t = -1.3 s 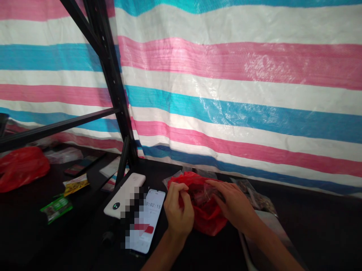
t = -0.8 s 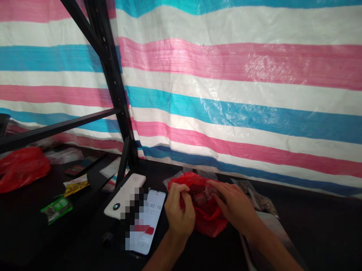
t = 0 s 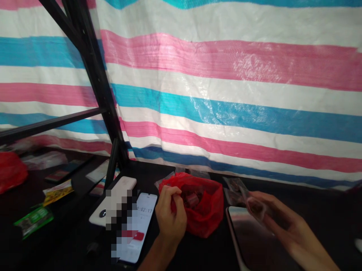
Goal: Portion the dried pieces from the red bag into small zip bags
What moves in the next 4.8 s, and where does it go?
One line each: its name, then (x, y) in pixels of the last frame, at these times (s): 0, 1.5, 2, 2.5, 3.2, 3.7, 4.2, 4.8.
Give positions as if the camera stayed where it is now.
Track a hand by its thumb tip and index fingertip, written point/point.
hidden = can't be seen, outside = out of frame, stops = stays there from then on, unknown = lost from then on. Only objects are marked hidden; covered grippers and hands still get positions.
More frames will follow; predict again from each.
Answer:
small clear zip bag: (256, 208) (256, 228) (241, 207) (212, 209) (212, 213) (210, 214) (213, 213) (212, 217)
left hand: (175, 192)/(182, 195) (183, 196)/(191, 201) (215, 223)/(219, 208) (207, 202)/(212, 202) (210, 204)/(213, 212) (203, 203)/(212, 208) (206, 204)/(213, 213) (206, 207)/(208, 212)
right hand: (254, 212)/(246, 195) (260, 232)/(250, 211) (237, 208)/(233, 199) (220, 205)/(215, 205) (220, 206)/(221, 216) (216, 208)/(217, 215) (217, 207)/(217, 213) (214, 208)/(215, 216)

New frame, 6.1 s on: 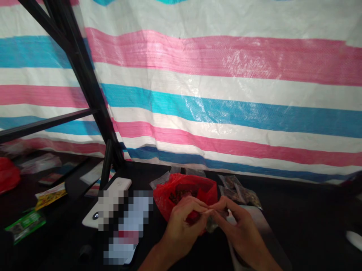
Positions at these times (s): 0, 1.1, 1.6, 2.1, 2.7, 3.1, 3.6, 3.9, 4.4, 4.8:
red plastic bag: (184, 194) (189, 204) (197, 209) (200, 211) (202, 212) (200, 216) (200, 216) (200, 216) (198, 213) (200, 207)
small clear zip bag: (196, 172) (196, 172) (196, 172) (196, 172) (194, 172) (190, 189) (193, 203) (186, 197) (170, 191) (187, 202)
left hand: (208, 211)/(210, 215) (175, 208)/(180, 177) (183, 208)/(189, 186) (181, 212)/(193, 188) (183, 206)/(183, 178) (196, 199)/(183, 176) (199, 199)/(185, 172) (189, 187)/(185, 174) (171, 188)/(167, 178) (193, 209)/(188, 194)
right hand: (210, 207)/(211, 216) (195, 212)/(196, 212) (210, 219)/(215, 231) (217, 208)/(203, 203) (194, 175)/(190, 172) (196, 192)/(196, 197) (194, 190)/(190, 198) (200, 182)/(194, 187) (205, 202)/(196, 202) (218, 202)/(206, 201)

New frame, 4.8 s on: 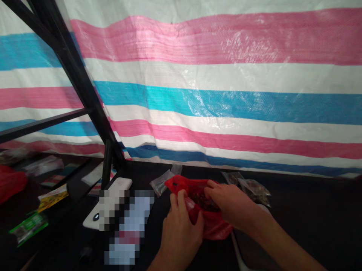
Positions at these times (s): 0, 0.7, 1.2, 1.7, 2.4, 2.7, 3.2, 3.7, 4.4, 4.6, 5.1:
small clear zip bag: (188, 203) (184, 201) (179, 200) (175, 197) (184, 200) (183, 198) (177, 198) (172, 197) stops
small clear scoop cup: hidden hidden (200, 191) (195, 197) (189, 196) (188, 191) (203, 191) (199, 194) (195, 199) (201, 189) (197, 197)
left hand: (195, 211)/(189, 195) (194, 211)/(187, 199) (190, 208)/(179, 195) (183, 193)/(178, 190) (193, 197)/(188, 189) (190, 195)/(186, 186) (183, 193)/(179, 191) (183, 192)/(179, 191) (185, 194)/(180, 192) (183, 200)/(180, 193) (184, 197)/(180, 189)
right hand: (222, 203)/(209, 202) (216, 203)/(206, 199) (209, 206)/(200, 196) (204, 201)/(197, 196) (198, 197)/(182, 192) (195, 193)/(180, 190) (211, 192)/(202, 192) (205, 196)/(198, 195) (199, 204)/(192, 198) (206, 194)/(200, 188) (203, 202)/(197, 200)

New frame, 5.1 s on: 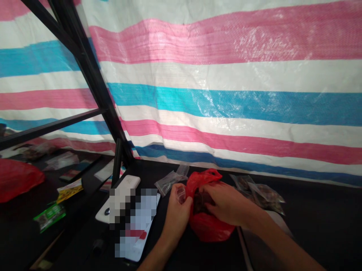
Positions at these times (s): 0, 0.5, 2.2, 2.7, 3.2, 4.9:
small clear zip bag: (181, 195) (189, 199) (182, 196) (191, 202) (188, 201) (191, 203)
small clear scoop cup: (205, 197) hidden (202, 197) (196, 195) (213, 196) (203, 194)
left hand: (191, 196)/(188, 188) (197, 194)/(195, 194) (192, 200)/(186, 194) (201, 198)/(198, 192) (193, 199)/(188, 197) (202, 198)/(196, 200)

